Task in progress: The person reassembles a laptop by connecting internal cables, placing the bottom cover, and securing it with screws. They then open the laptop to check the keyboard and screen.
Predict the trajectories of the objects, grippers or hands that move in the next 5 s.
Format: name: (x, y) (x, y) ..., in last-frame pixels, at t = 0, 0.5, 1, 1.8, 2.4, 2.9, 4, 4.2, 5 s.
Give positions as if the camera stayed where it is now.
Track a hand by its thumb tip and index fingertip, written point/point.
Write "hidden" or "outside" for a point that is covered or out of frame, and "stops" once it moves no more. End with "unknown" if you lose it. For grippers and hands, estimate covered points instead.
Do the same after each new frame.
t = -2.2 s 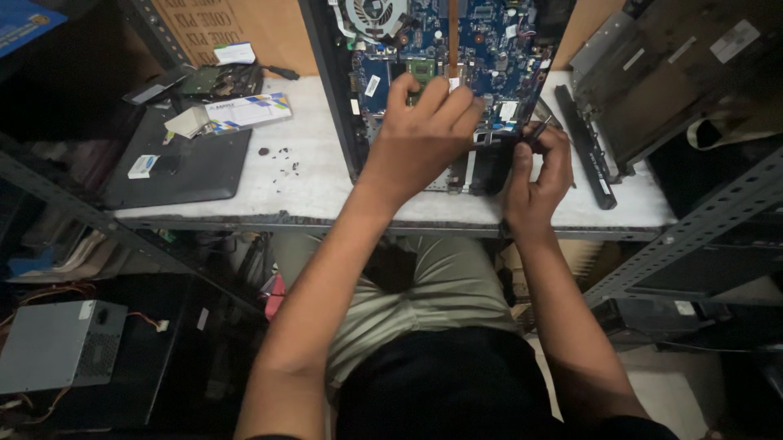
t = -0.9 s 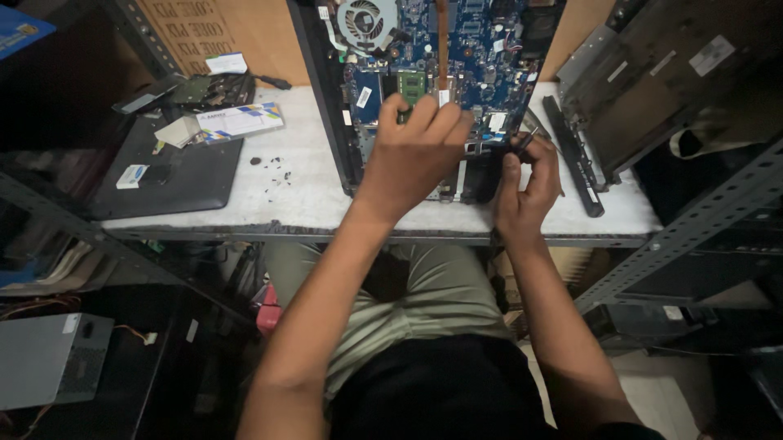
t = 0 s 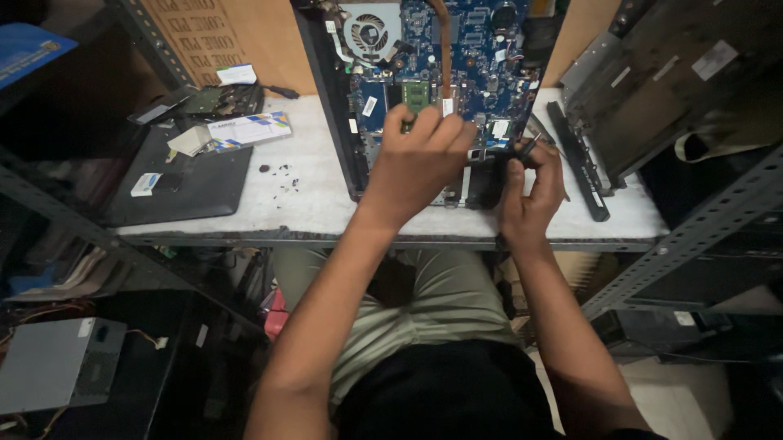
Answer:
black charger cable: (530, 147) (526, 147) (524, 151) (416, 179) (396, 233) (405, 236) (394, 236) stops
left hand: (459, 140)/(461, 131) (459, 139)/(463, 121) (451, 142)/(458, 126) (423, 185)/(417, 172) (396, 171)/(386, 162) (415, 177)/(412, 148) (411, 176)/(401, 160) stops
right hand: (514, 159)/(520, 146) (510, 157)/(517, 145) (509, 160)/(516, 149) (428, 184)/(425, 167) (435, 154)/(429, 143) (440, 153)/(423, 139) (429, 138)/(403, 117) (425, 129)/(418, 120) (418, 142)/(416, 135)

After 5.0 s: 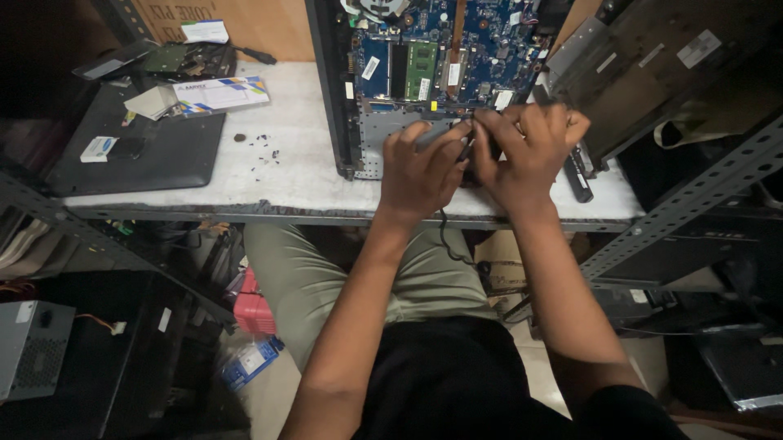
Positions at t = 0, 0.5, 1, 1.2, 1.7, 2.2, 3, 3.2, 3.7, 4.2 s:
black charger cable: (443, 224) (443, 222) (443, 219) (443, 216) (445, 215) (444, 212) (444, 211) (443, 210) (443, 206) (453, 207)
left hand: (464, 160)/(462, 139) (463, 157)/(458, 136) (460, 153)/(457, 131) (461, 152)/(458, 129) (462, 151)/(459, 131) (462, 149)/(459, 129) (461, 149)/(459, 127) (460, 150)/(460, 123) (459, 146)/(458, 121) (465, 147)/(461, 127)
right hand: (478, 123)/(480, 115) (477, 124)/(478, 113) (477, 125)/(474, 110) (478, 122)/(475, 108) (476, 115)/(478, 109) (478, 112)/(477, 108) (481, 108)/(481, 102) (480, 109)/(480, 104) (475, 115)/(482, 110) (479, 107)/(516, 67)

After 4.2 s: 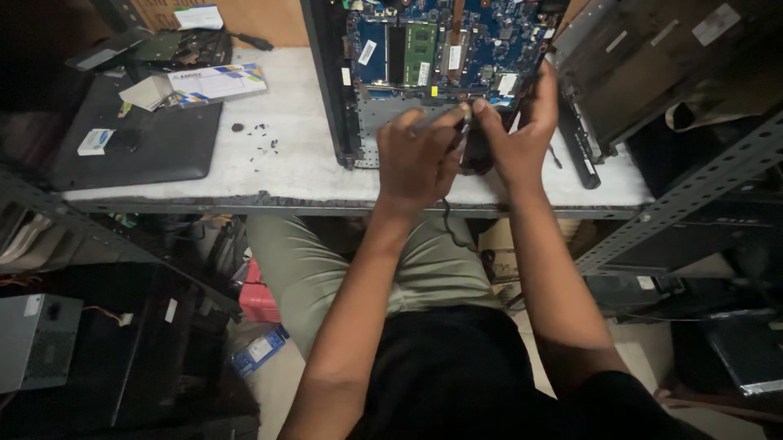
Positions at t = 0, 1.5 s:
open-backed laptop with blue motherboard: (440, 54) (476, 61)
black charger cable: (447, 216) (477, 223)
right hand: (478, 101)/(522, 54) (559, 129)/(573, 90)

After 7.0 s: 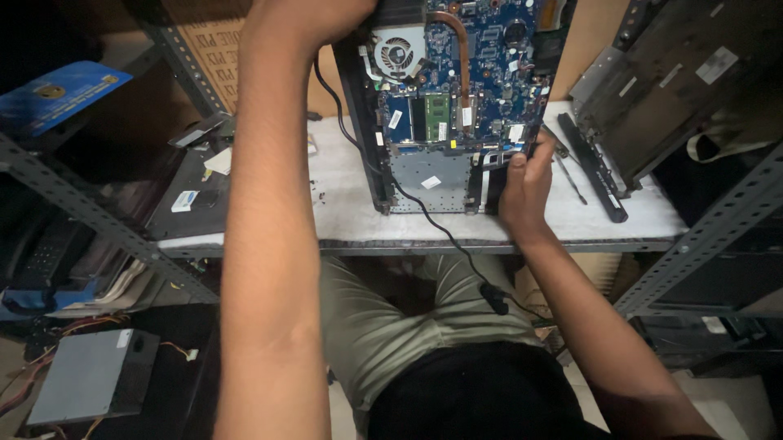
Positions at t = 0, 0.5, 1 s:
right hand: (519, 155)/(526, 131) (517, 154)/(525, 133) (494, 152)/(526, 132)

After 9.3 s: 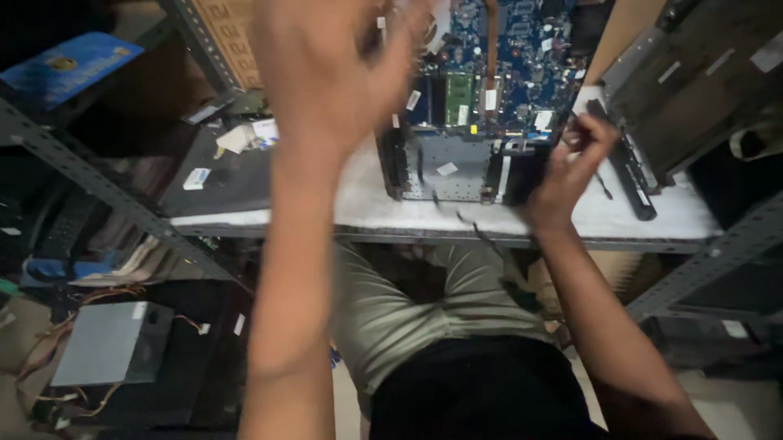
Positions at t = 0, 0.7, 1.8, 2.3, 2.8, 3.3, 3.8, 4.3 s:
open-backed laptop with blue motherboard: (477, 89) (477, 89) (432, 77) (421, 83) (414, 100) (456, 127) (429, 169) (472, 106)
black charger cable: (450, 210) (606, 397) hidden hidden hidden hidden hidden hidden
left hand: (443, 76)/(418, 78) (371, 204)/(361, 184) (361, 130)/(391, 129) (359, 138)/(396, 132) (364, 162)/(398, 143) (432, 217)/(429, 194) (442, 256)/(438, 236) (310, 201)/(353, 173)
right hand: (558, 156)/(581, 125) (553, 321)/(546, 269) (524, 84)/(510, 95) (502, 80)/(493, 67) (541, 97)/(557, 68) (592, 162)/(573, 139) (558, 138)/(537, 122) (609, 88)/(587, 81)

